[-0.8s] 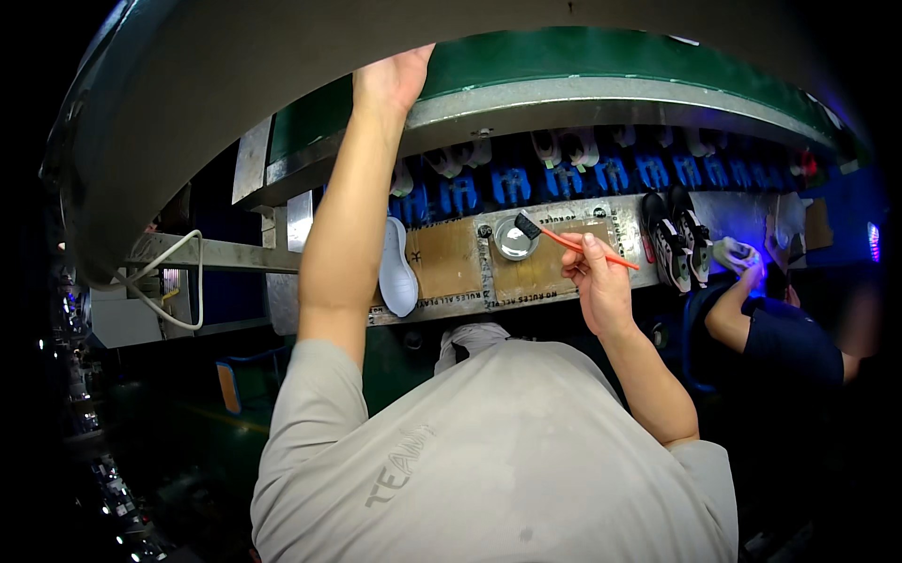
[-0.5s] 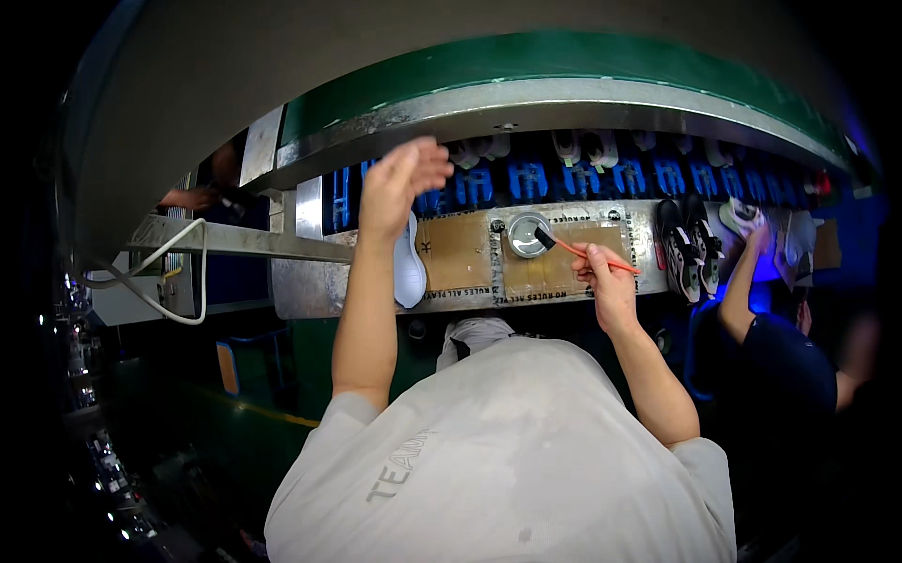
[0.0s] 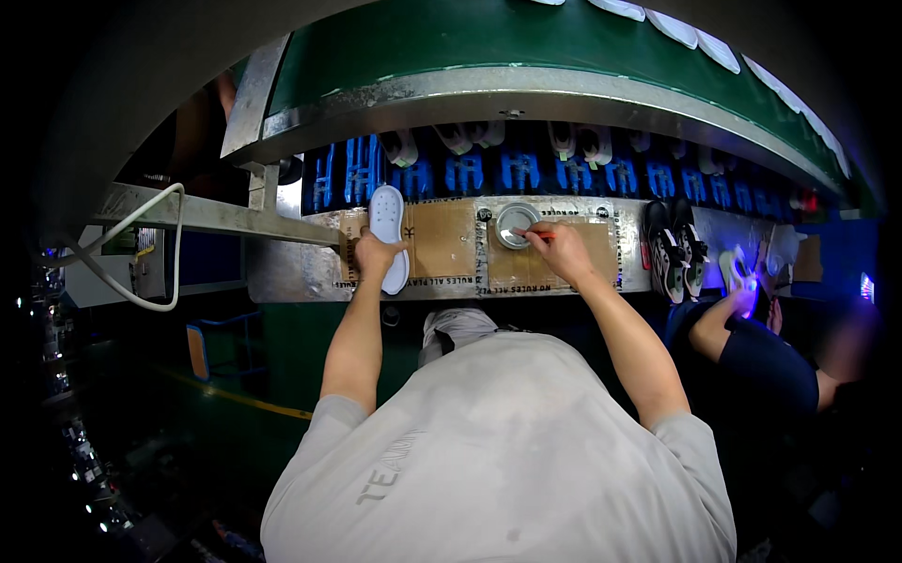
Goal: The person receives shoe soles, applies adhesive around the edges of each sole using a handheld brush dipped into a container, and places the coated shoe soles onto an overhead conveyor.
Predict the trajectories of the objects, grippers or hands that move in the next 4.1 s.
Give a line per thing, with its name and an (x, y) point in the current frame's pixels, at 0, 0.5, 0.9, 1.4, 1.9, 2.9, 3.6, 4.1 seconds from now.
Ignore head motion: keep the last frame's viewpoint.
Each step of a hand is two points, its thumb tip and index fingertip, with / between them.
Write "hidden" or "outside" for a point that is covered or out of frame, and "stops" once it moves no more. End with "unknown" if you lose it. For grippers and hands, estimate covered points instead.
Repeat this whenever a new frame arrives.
white shoe sole with pink side accent: (388, 236) (389, 248) (406, 252) (434, 287) (436, 270) (387, 199) (464, 231) hidden
orange-handled glue brush: (537, 235) (545, 236) (547, 230) (529, 229) (520, 240) (514, 271) (563, 245) (591, 266)
left hand: (398, 245)/(369, 230) (374, 274)/(392, 225) (360, 266)/(408, 235) (385, 262)/(454, 259) (391, 266)/(454, 245) (435, 272)/(379, 197) (432, 261)/(448, 219) (334, 14)/outside
right hand: (527, 236)/(530, 233) (537, 236)/(535, 227) (537, 231)/(536, 220) (533, 231)/(519, 227) (523, 236)/(513, 234) (516, 254)/(496, 273) (578, 236)/(550, 237) (590, 265)/(581, 251)

